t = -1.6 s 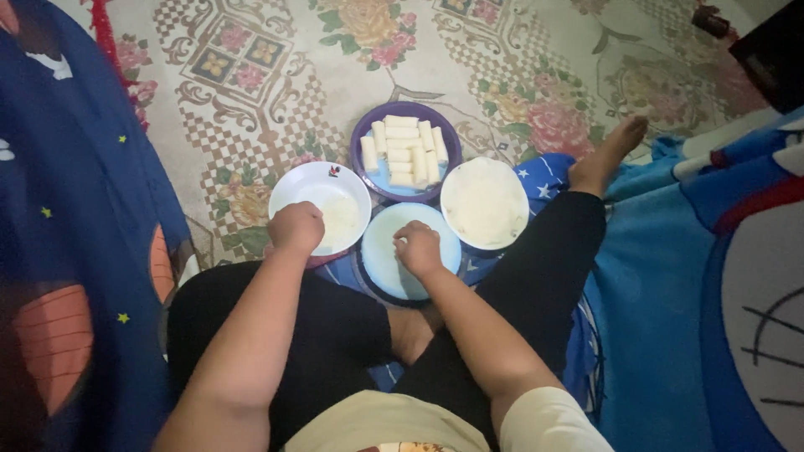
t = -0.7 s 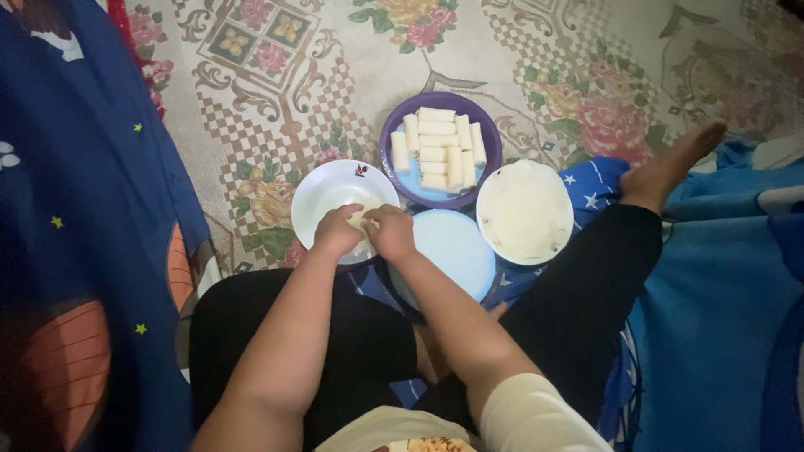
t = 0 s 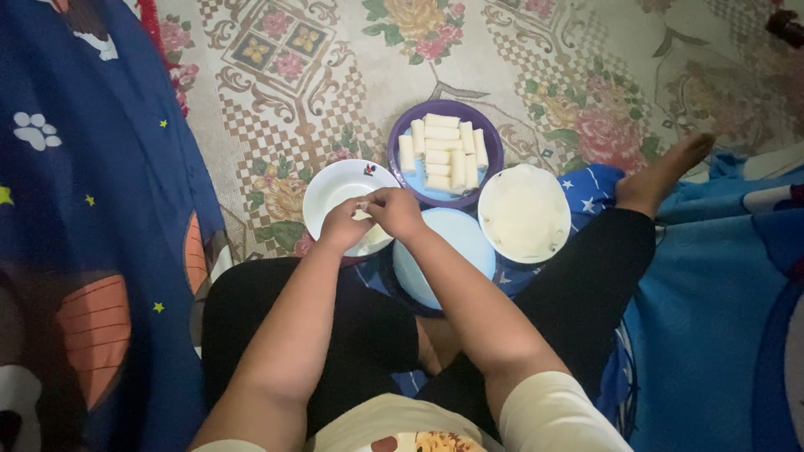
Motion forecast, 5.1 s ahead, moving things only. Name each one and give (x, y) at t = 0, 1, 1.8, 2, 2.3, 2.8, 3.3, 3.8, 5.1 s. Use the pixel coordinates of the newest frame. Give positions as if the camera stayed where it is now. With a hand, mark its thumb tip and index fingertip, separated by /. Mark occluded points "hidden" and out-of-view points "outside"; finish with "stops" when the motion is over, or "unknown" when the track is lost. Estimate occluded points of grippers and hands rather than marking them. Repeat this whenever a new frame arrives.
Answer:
translucent rice paper piece: (364, 216) (443, 262) (433, 274) (435, 273) (434, 272) (435, 271) (432, 269) (435, 266) hidden
left hand: (370, 219)/(363, 203) (437, 261)/(442, 252) (422, 264)/(428, 254) (427, 268)/(429, 251) (431, 277)/(431, 261) (426, 269)/(428, 265) (425, 271)/(427, 266) (431, 276)/(429, 254) (380, 224)/(382, 225)
right hand: (369, 208)/(367, 205) (450, 262)/(450, 258) (448, 266)/(443, 259) (446, 269)/(444, 261) (441, 263)/(438, 259) (443, 271)/(442, 263) (439, 274)/(439, 262) (437, 272)/(440, 262) (417, 246)/(419, 242)

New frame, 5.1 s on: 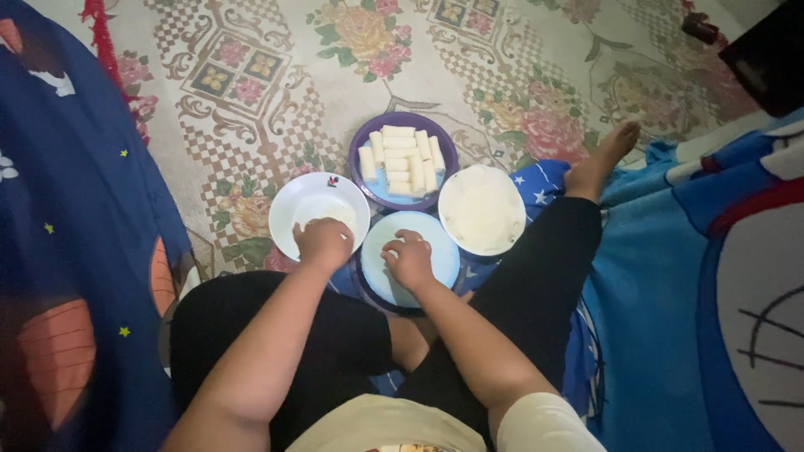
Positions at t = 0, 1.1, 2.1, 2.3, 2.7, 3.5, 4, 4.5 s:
translucent rice paper piece: hidden (336, 234) (385, 231) (408, 252) (403, 273) stops
left hand: (346, 237)/(348, 238) (338, 242)/(339, 226) (381, 231)/(382, 222) (403, 249)/(404, 244) (390, 269)/(393, 266) (398, 279)/(395, 261) (386, 270)/(393, 257) (393, 274)/(397, 267)
right hand: (383, 255)/(386, 252) (341, 238)/(342, 237) (393, 235)/(394, 235) (415, 251)/(415, 247) (415, 273)/(413, 262) (414, 281)/(412, 267) (413, 281)/(415, 266) (415, 276)/(408, 266)

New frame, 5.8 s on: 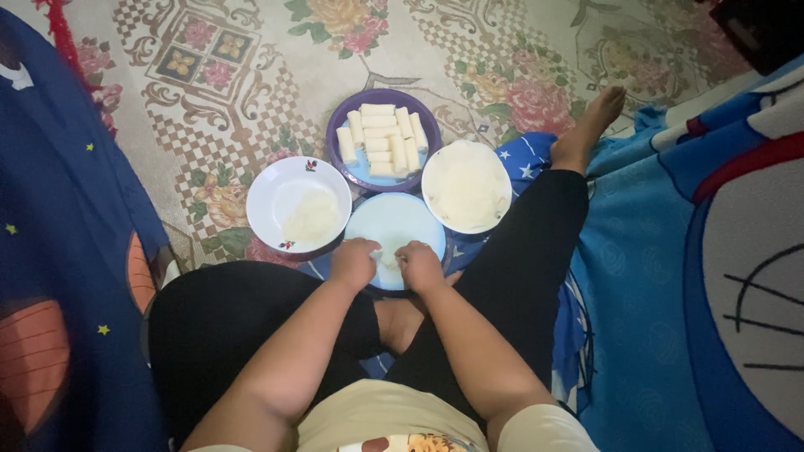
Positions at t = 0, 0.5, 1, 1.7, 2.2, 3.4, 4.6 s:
translucent rice paper piece: hidden hidden hidden hidden hidden (320, 214) (394, 249)
left hand: (370, 255)/(378, 248) (380, 267)/(381, 253) (382, 264)/(384, 255) (382, 270)/(379, 246) (335, 234)/(334, 233) (330, 215)/(327, 207) (386, 242)/(385, 237)
right hand: (401, 261)/(396, 253) (395, 266)/(394, 257) (391, 266)/(392, 255) (391, 266)/(394, 251) (367, 243)/(368, 238) (322, 202)/(323, 203) (403, 250)/(401, 248)

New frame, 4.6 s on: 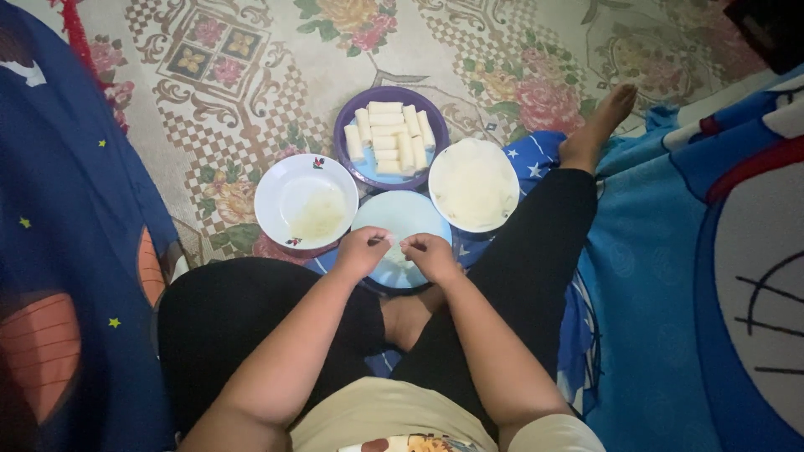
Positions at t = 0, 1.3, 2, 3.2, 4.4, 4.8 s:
left hand: (388, 241)/(388, 237) (391, 265)/(388, 243) (393, 267)/(390, 247) (388, 251)/(387, 255) (398, 267)/(397, 247) (375, 259)/(376, 242)
right hand: (405, 250)/(403, 248) (401, 268)/(402, 249) (405, 263)/(402, 251) (409, 257)/(408, 257) (406, 264)/(405, 244) (420, 254)/(419, 249)

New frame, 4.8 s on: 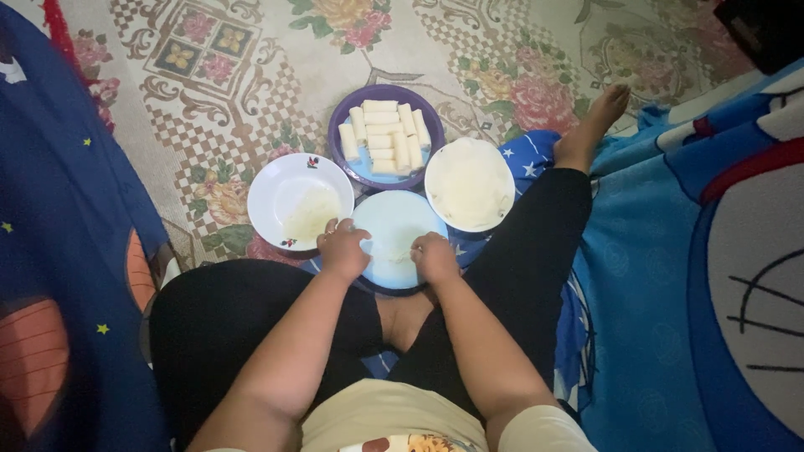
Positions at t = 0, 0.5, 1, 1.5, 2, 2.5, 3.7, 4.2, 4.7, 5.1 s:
left hand: (369, 257)/(370, 239) (376, 253)/(380, 246) (367, 250)/(369, 242) (381, 266)/(381, 251) (379, 273)/(379, 243) (377, 276)/(374, 236) (390, 268)/(385, 238) (381, 266)/(378, 236) (383, 268)/(378, 235) (298, 220)/(302, 222)
right hand: (414, 251)/(413, 247) (405, 254)/(403, 245) (407, 258)/(407, 244) (406, 258)/(407, 250) (400, 253)/(401, 253) (388, 258)/(388, 249) (408, 256)/(401, 253) (405, 258)/(400, 247) (401, 264)/(404, 243) (369, 241)/(371, 240)

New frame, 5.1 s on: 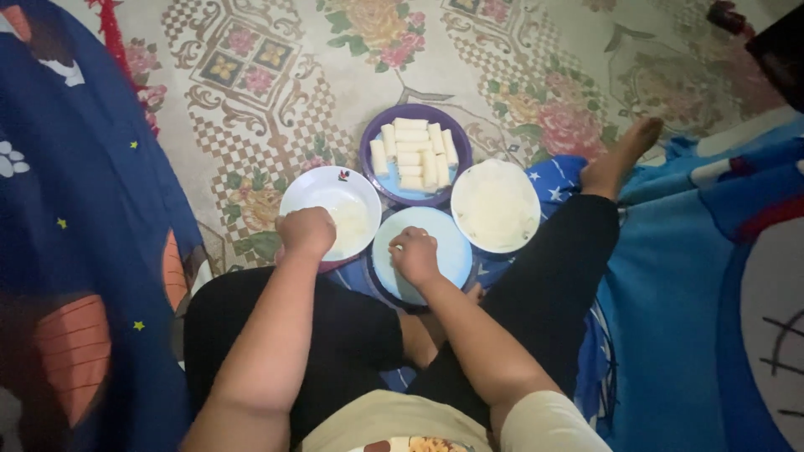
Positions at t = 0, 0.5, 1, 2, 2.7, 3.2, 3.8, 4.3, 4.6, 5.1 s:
translucent rice paper piece: hidden (345, 241) (341, 227) (422, 262) (414, 268) stops
left hand: (321, 225)/(325, 227) (338, 246)/(344, 233) (342, 237)/(346, 218) (417, 265)/(417, 257) (396, 263)/(402, 255) (385, 248)/(386, 241) (397, 264)/(404, 255) (400, 269)/(403, 262) (408, 275)/(406, 267) (410, 278)/(409, 259)
right hand: (390, 249)/(392, 248) (342, 246)/(349, 244) (341, 218)/(342, 219) (431, 260)/(429, 258) (424, 276)/(425, 264) (415, 277)/(422, 284) (429, 264)/(428, 263) (428, 266)/(423, 258) (422, 276)/(417, 268) (423, 274)/(420, 262)

